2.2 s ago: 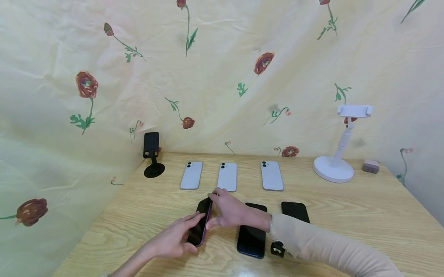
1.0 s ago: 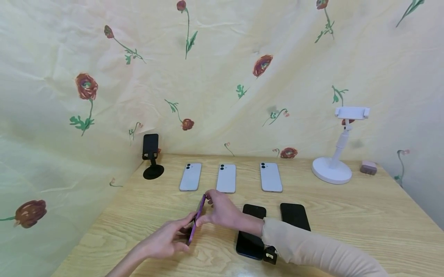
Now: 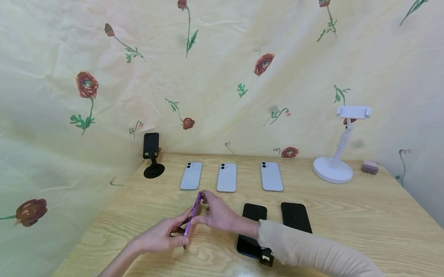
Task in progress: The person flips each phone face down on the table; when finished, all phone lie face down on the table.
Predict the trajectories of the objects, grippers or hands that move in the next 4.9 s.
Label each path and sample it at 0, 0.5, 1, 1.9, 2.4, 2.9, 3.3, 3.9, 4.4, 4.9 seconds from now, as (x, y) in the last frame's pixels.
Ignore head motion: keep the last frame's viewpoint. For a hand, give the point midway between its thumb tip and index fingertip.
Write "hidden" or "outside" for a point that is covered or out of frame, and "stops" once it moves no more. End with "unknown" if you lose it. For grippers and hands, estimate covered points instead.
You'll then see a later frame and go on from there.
pink smartphone: (192, 219) (190, 220) (188, 219) (185, 219) (183, 220) stops
left hand: (200, 222) (196, 220) (194, 220) (188, 221) (185, 222) (184, 224) (182, 225) (182, 230) (182, 230) (221, 230)
right hand: (201, 208) (197, 208) (197, 213) (197, 219) (195, 220) (195, 222) (195, 222) (195, 224) (199, 223) (248, 211)

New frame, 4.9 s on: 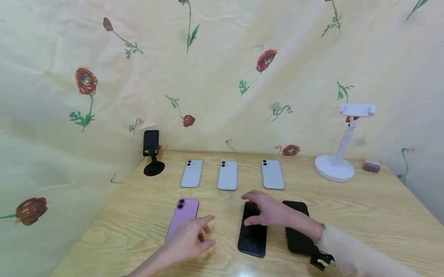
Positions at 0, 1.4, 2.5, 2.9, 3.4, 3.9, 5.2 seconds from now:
blue smartphone: (253, 229) (253, 229) (253, 228) (253, 227) (252, 225) (251, 224) (249, 220)
left hand: (222, 229) (261, 235) (260, 238) (260, 237) (263, 236) (263, 234) (261, 225)
right hand: (249, 210) (272, 223) (269, 223) (268, 221) (268, 218) (267, 214) (261, 208)

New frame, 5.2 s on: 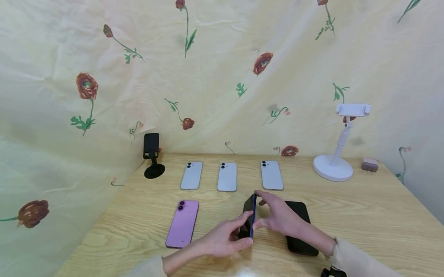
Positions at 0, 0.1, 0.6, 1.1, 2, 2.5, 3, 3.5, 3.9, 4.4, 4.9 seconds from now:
blue smartphone: (248, 220) (248, 220) (247, 219) (245, 219) (241, 219) (239, 219) (238, 219) (236, 220) (236, 220) (233, 221) (232, 222)
left hand: (260, 225) (259, 225) (255, 223) (253, 221) (248, 219) (246, 217) (243, 217) (240, 218) (239, 218) (238, 223) (235, 226)
right hand: (260, 208) (259, 208) (256, 207) (254, 208) (248, 212) (247, 212) (246, 214) (245, 217) (245, 218) stops

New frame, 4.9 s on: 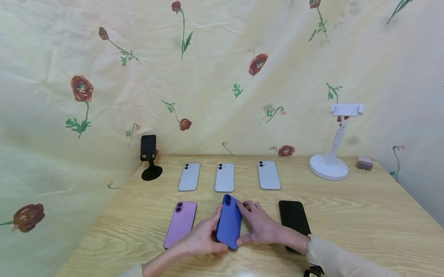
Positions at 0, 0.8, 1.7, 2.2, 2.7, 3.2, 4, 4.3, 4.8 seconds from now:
left hand: (233, 225) (230, 228) (230, 234) (229, 231) (263, 228) (296, 232) (306, 232) (305, 235) (305, 235)
right hand: (242, 220) (242, 223) (242, 223) (249, 222) (302, 210) (314, 219) stops

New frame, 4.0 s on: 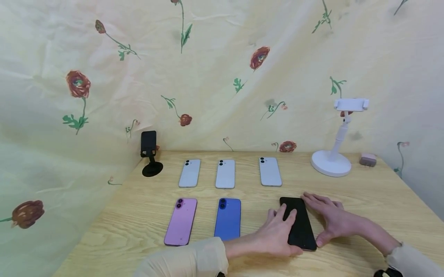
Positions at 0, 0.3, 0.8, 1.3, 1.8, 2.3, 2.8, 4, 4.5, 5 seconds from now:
pink smartphone: (298, 223) (298, 223) (298, 223) (297, 221) (296, 219) (295, 217) (292, 216) (286, 215) (283, 215) (281, 215)
left hand: (307, 229) (307, 232) (306, 233) (306, 230) (310, 227) (309, 228) (307, 224) (299, 216) (294, 215) (291, 214)
right hand: (314, 218) (315, 218) (314, 219) (314, 216) (312, 213) (309, 210) (306, 208) (296, 204) (291, 204) (289, 206)

